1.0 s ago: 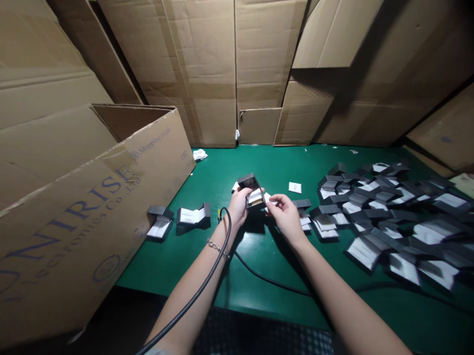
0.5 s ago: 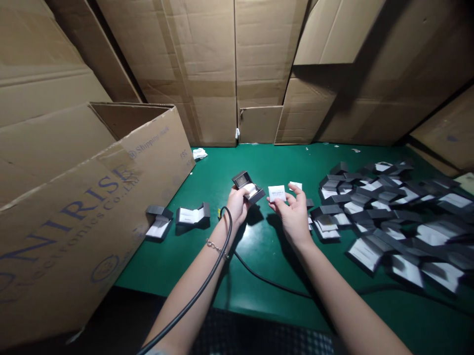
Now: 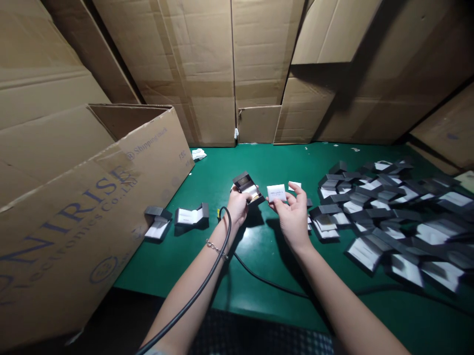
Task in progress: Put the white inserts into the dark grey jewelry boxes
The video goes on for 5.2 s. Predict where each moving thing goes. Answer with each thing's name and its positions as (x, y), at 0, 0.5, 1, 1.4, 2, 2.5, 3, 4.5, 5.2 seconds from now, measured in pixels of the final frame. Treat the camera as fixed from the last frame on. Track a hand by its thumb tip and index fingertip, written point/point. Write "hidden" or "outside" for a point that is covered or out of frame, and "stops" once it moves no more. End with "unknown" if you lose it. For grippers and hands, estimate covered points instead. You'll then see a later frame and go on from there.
dark grey jewelry box: (247, 188) (259, 197) (257, 195) (260, 194) (265, 194) (269, 195) (270, 196) (266, 196) (257, 198)
white insert card: (276, 192) (270, 194) (270, 191) (265, 194) (268, 197) (272, 197) (272, 196) (265, 193) (258, 196)
left hand: (253, 198)/(249, 183) (260, 208)/(263, 191) (257, 204)/(259, 186) (262, 204)/(262, 188) (276, 208)/(265, 184) (278, 211)/(266, 185) (276, 204)/(271, 188) (273, 199)/(267, 188) (264, 198)/(260, 192)
right hand: (274, 198)/(288, 184) (279, 193)/(271, 193) (278, 191)/(276, 194) (274, 195)/(271, 197) (277, 194)/(274, 197) (280, 196)/(278, 196) (278, 195)/(276, 195) (275, 196)/(276, 194) (270, 200)/(269, 197)

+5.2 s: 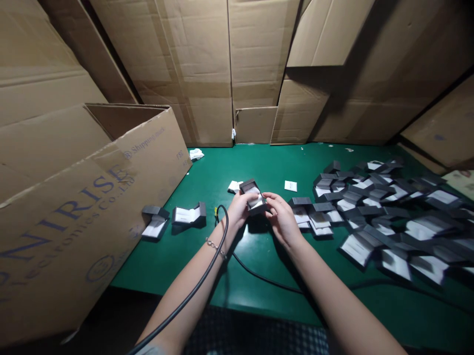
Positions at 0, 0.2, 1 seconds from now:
right hand: (266, 198)/(264, 195) (264, 199)/(263, 196) (254, 204)/(260, 193)

